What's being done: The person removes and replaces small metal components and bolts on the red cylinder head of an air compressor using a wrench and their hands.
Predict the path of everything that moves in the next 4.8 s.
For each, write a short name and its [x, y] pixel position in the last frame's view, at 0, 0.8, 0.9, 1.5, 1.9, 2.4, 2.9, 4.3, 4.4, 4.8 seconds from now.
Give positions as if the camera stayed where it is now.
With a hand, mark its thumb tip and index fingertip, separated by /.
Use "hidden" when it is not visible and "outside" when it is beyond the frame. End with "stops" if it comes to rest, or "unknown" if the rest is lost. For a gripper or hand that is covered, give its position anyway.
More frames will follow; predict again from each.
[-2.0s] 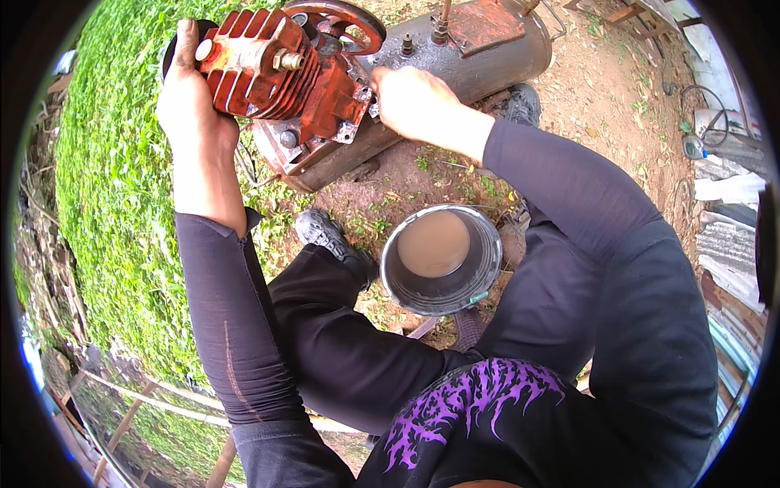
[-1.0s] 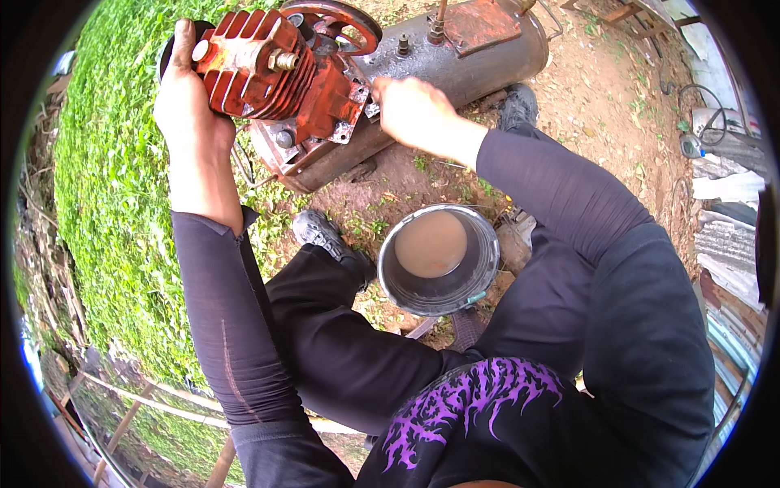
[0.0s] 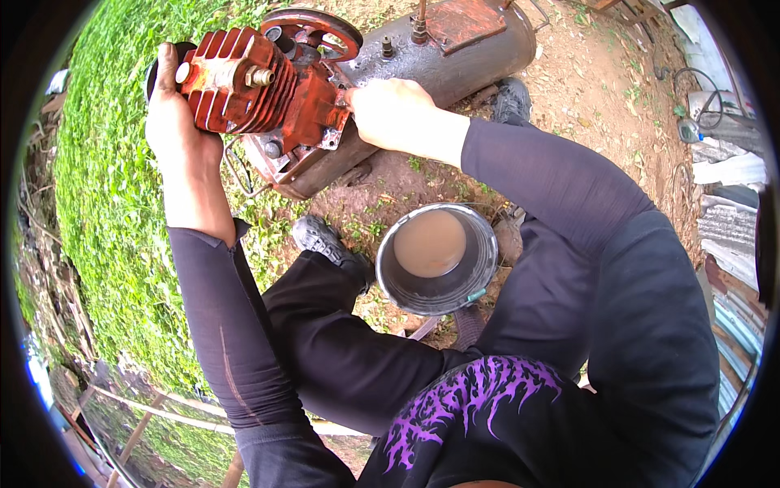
red compressor pump with finned cylinder head: [268, 90] [268, 92] [267, 90] [267, 90] [266, 89] [259, 95] [258, 102] stops
small thin metal tool: [342, 87] [345, 88] [344, 79] [340, 80] [340, 75] [335, 81] [331, 70] stops
left hand: [164, 51]/[187, 43] [164, 51]/[187, 45] [165, 50]/[187, 44] [163, 51]/[187, 45] [164, 52]/[191, 46] [160, 55]/[186, 49] [154, 62]/[179, 55] [149, 68]/[175, 62] [150, 68]/[178, 59] [152, 66]/[181, 56]

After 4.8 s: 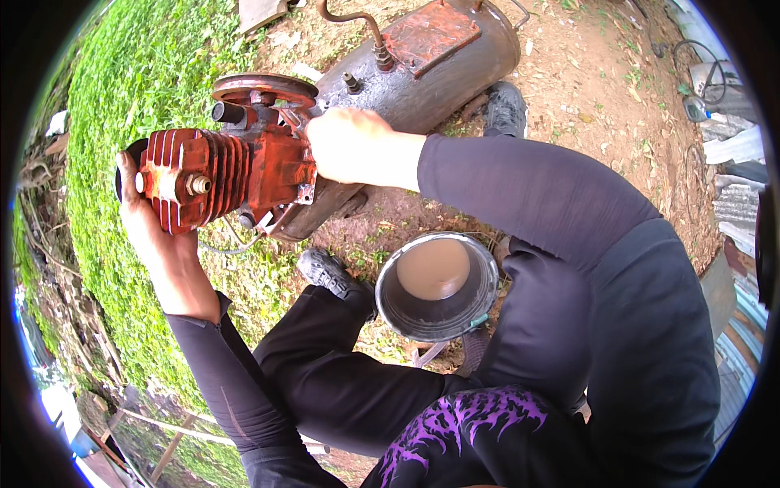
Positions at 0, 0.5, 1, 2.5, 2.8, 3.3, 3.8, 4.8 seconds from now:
red compressor pump with finned cylinder head: [228, 171] [229, 170] [228, 166] [228, 166] [229, 163] [234, 157] stops
small thin metal tool: [299, 123] [286, 118] hidden [309, 130] [306, 122] [310, 123] [320, 120] [318, 132]
left hand: [123, 157]/[148, 138] [123, 157]/[146, 138] [124, 152]/[150, 135] [126, 149]/[151, 134] [128, 147]/[151, 133] [130, 144]/[151, 129] stops
right hand: [325, 155]/[328, 149] [313, 148]/[314, 141] [305, 136]/[311, 132] [335, 153]/[336, 144] [334, 150]/[332, 142] [334, 147]/[333, 136] [334, 138]/[340, 134] [337, 141]/[345, 136]

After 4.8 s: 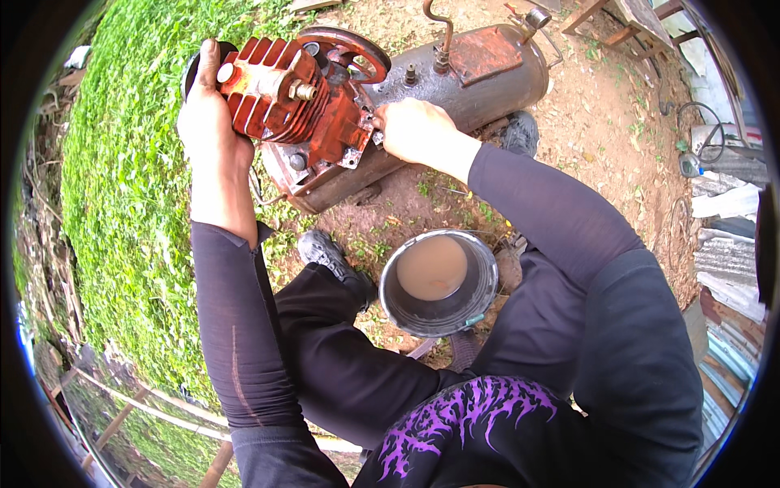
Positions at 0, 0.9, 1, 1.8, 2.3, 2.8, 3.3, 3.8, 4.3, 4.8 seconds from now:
red compressor pump with finned cylinder head: [302, 101] [333, 137] [320, 150] [305, 113] [311, 101] [311, 114] [322, 104] [319, 108] stops
small thin metal tool: [368, 110] [437, 292] [440, 302] [386, 136] [403, 145] [384, 178] [373, 146] stops
left hand: [205, 50]/[222, 50] [228, 21]/[245, 29] [216, 39]/[234, 40] [217, 36]/[229, 28] [227, 30]/[231, 28] [220, 34]/[232, 44] [229, 22]/[235, 35] [225, 24]/[234, 32] stops
right hand: [385, 121]/[390, 120] [447, 265]/[446, 262] [444, 274]/[444, 273] [381, 118]/[368, 112] [410, 151]/[411, 112] [399, 187]/[396, 187] [382, 154]/[387, 154] stops

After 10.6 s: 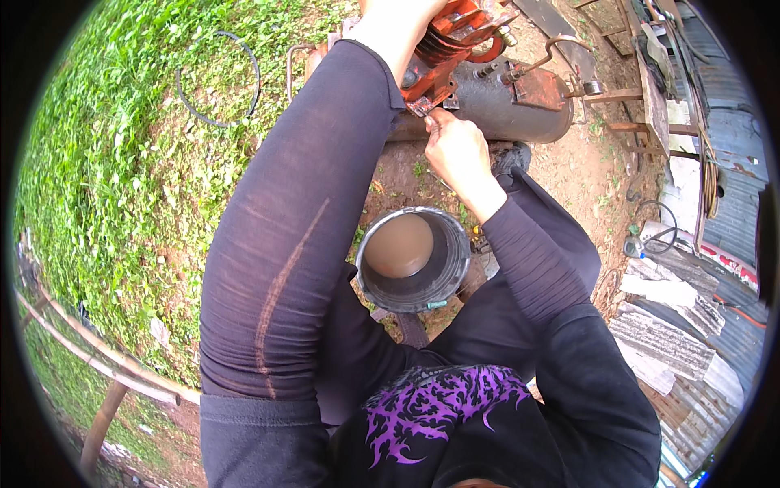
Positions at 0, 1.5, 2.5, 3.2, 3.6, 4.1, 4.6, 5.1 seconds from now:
red compressor pump with finned cylinder head: [447, 46] [448, 47] [433, 59] [449, 47] [451, 49] [442, 56] stops
small thin metal tool: [422, 112] [417, 125] hidden [423, 107] [418, 107] [409, 102] [410, 102] [413, 109]
right hand: [432, 123]/[435, 128] [425, 134]/[430, 138] [409, 254]/[409, 254] [432, 112]/[439, 112] [426, 113]/[434, 113] [417, 109]/[426, 110] [416, 112]/[423, 112] [421, 120]/[427, 121]

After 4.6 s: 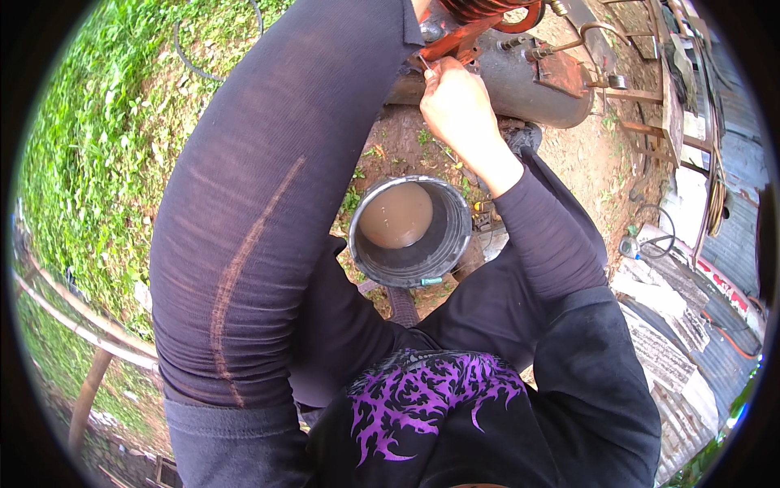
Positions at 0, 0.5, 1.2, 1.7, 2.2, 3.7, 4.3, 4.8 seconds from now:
right hand: [431, 74]/[438, 76] [435, 84]/[442, 86] [419, 68]/[412, 78] [413, 62]/[407, 66] [412, 66]/[410, 65] [427, 65]/[419, 76] [431, 74]/[426, 85] [434, 68]/[429, 81]

